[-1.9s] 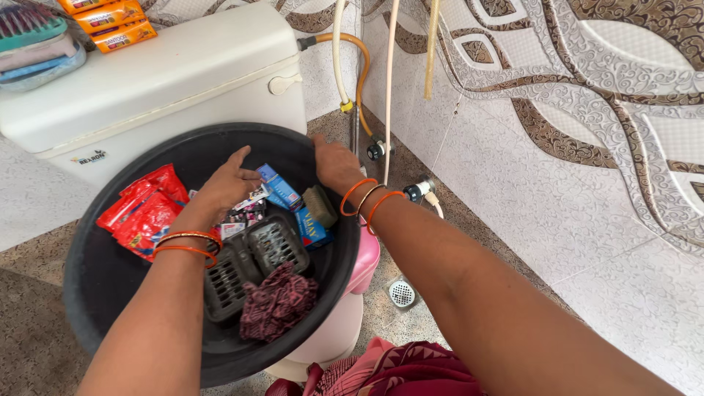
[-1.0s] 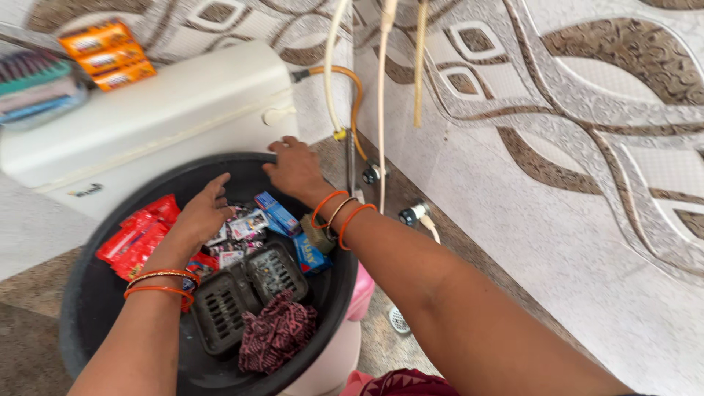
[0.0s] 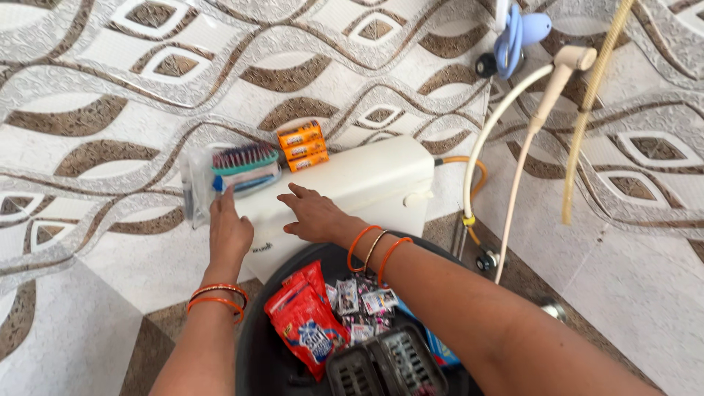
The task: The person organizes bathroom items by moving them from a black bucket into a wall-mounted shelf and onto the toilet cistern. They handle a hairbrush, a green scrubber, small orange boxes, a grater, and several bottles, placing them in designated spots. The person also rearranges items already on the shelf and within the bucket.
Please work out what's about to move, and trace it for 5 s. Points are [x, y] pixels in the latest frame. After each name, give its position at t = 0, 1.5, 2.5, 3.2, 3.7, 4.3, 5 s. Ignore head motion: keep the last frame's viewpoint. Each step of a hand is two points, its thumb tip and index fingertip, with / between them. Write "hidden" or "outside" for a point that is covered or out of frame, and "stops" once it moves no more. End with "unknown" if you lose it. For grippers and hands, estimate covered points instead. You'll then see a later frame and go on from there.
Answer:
teal bristle brush: [244, 160] [244, 172] [260, 167] [255, 167] [253, 167] [217, 154] [260, 180]
light blue plastic lid: [251, 184] [243, 197] [256, 197] [251, 198] [250, 195] [250, 195] hidden
clear soap dish with soap: [250, 174] [252, 188] [264, 187] [270, 187] [275, 184] [280, 168] [306, 182]
left hand: [244, 219]/[227, 185] [247, 214]/[222, 180] [264, 214]/[246, 181] [271, 200]/[239, 179] [261, 190]/[244, 168] [226, 176]/[199, 166] [271, 207]/[249, 179]
right hand: [288, 232]/[280, 196] [272, 213]/[266, 191] [273, 166]/[280, 187] [281, 170]/[290, 177] [274, 194]/[274, 176] [286, 189]/[295, 183] [312, 202]/[322, 197]

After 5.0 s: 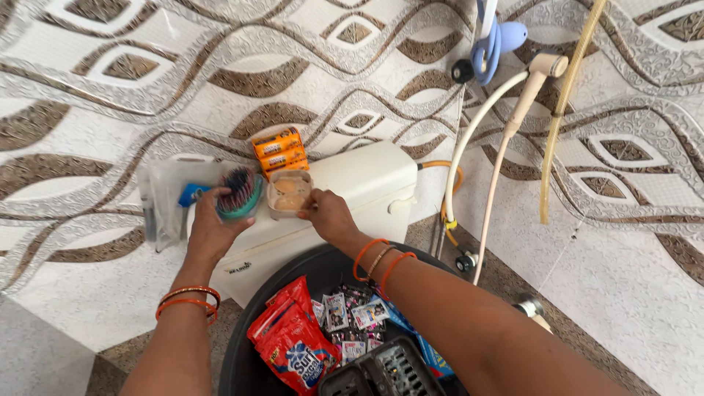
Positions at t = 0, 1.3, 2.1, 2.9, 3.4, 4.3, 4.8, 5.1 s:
teal bristle brush: [240, 194] [226, 230] outside [350, 298] [337, 311] stops
light blue plastic lid: hidden [254, 226] outside hidden hidden hidden hidden hidden
clear soap dish with soap: [289, 192] [305, 185] stops
translucent plastic bag with blue razor pack: [173, 200] [173, 200] [173, 200] [173, 200] [173, 200] [184, 189] [185, 188] [151, 173]
left hand: [253, 222]/[226, 192] [244, 247]/[198, 232] outside/[299, 390] [351, 326]/[332, 273] [213, 196]/[180, 174] [196, 207]/[146, 203] [184, 210]/[157, 206] [155, 193]/[130, 190]
right hand: [298, 214]/[308, 208] [320, 208]/[330, 185] [321, 380]/[315, 379] [345, 275]/[351, 262] [251, 208]/[243, 200] [231, 250]/[220, 224] stops

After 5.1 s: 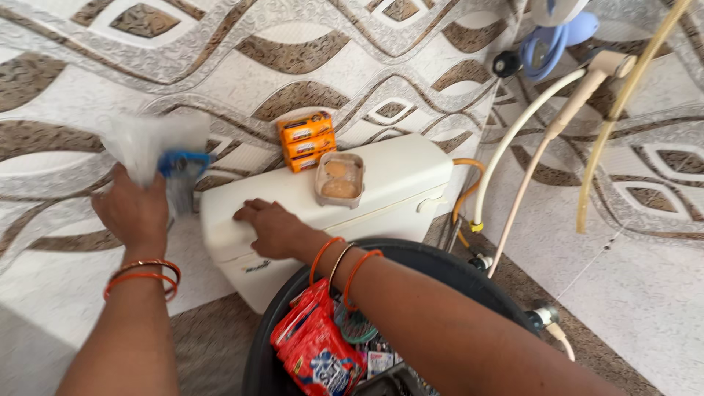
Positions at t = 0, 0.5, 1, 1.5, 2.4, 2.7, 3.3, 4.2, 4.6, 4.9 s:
clear soap dish with soap: [340, 179] [340, 179] [340, 179] [340, 179] [340, 179] [340, 179] [340, 179] [340, 179] [341, 175] [330, 162]
translucent plastic bag with blue razor pack: [160, 152] [184, 199] [308, 312] outside outside outside outside [308, 393] [308, 393] hidden
left hand: [165, 175]/[135, 170] [169, 225]/[145, 192] [303, 330]/[292, 281] outside/[379, 391] outside outside outside/[245, 385] [324, 322]/[292, 280] [318, 182]/[303, 156] [313, 165]/[297, 147]
right hand: [255, 247]/[236, 217] [274, 257]/[274, 209] [379, 362]/[349, 266] [431, 372]/[388, 340] outside outside outside/[327, 389] [367, 244]/[372, 223] [357, 203]/[357, 184] [337, 186]/[342, 179]

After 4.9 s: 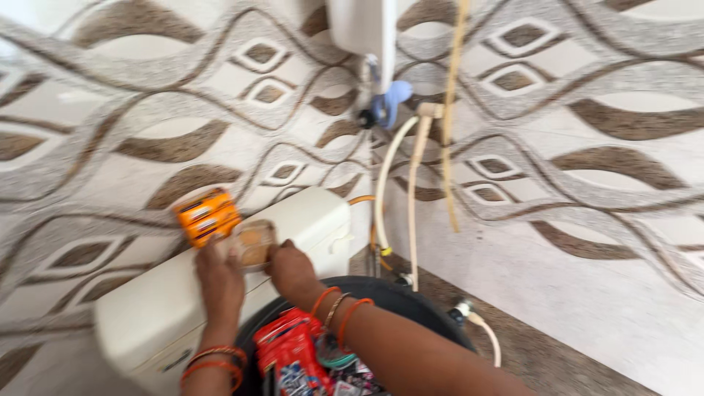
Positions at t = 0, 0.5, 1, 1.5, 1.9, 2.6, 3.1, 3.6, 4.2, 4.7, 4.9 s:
clear soap dish with soap: [254, 244] [263, 195] [360, 107] [429, 45] [456, 49] [458, 53] [446, 58] [426, 80] [423, 81] [432, 81] [431, 85]
round green scrubber: hidden hidden [451, 96] [451, 96] [451, 96] [442, 80] [390, 83] [397, 93] [402, 95] [411, 97] [413, 98]
left hand: [234, 251]/[212, 236] [255, 206]/[238, 190] [344, 142]/[331, 111] [396, 114]/[392, 80] [458, 95]/[453, 63] [448, 90]/[439, 67] [392, 88]/[373, 77] [397, 95]/[382, 87] [399, 99]/[383, 86] [413, 101]/[397, 88] [412, 102]/[396, 88]
right hand: [266, 269]/[270, 259] [269, 200]/[276, 191] [366, 108]/[374, 93] [436, 38]/[445, 29] [464, 43]/[477, 33] [467, 47]/[478, 40] [452, 55]/[461, 48] [430, 76]/[444, 65] [429, 74]/[434, 70] [424, 91]/[427, 83] [425, 95]/[429, 86]

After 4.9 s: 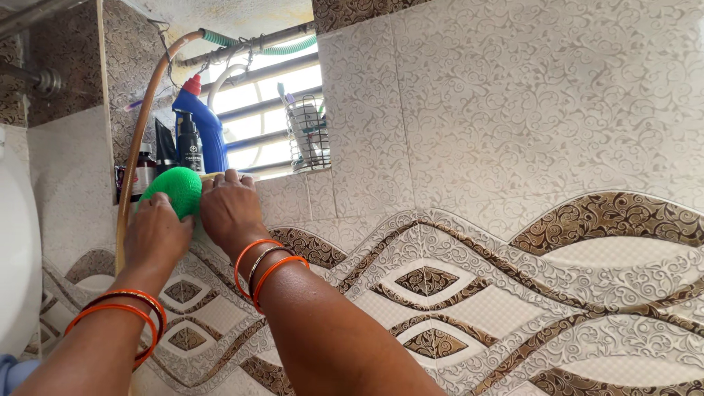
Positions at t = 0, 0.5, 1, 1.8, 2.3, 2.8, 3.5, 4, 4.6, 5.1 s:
round green scrubber: [174, 192] [133, 182] [10, 192] hidden hidden hidden hidden hidden hidden hidden
left hand: [191, 215]/[160, 197] [142, 212]/[111, 185] [12, 228]/outside unknown
right hand: [207, 198]/[215, 188] [220, 215]/[220, 190] [96, 297]/[108, 233] outside unknown

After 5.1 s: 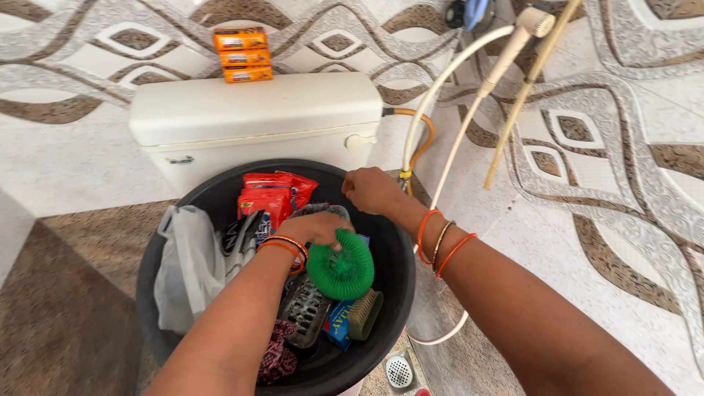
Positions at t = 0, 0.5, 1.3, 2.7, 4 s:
round green scrubber: [341, 265] [338, 249] [333, 239] stops
left hand: [338, 250]/[353, 237] [327, 235]/[332, 218] [264, 45]/[269, 35] [235, 59]/[217, 43] [229, 42]/[225, 46]
right hand: [350, 193]/[348, 191] [350, 190]/[349, 188] [328, 87]/[326, 84] [236, 66]/[264, 37] [250, 51]/[276, 51]

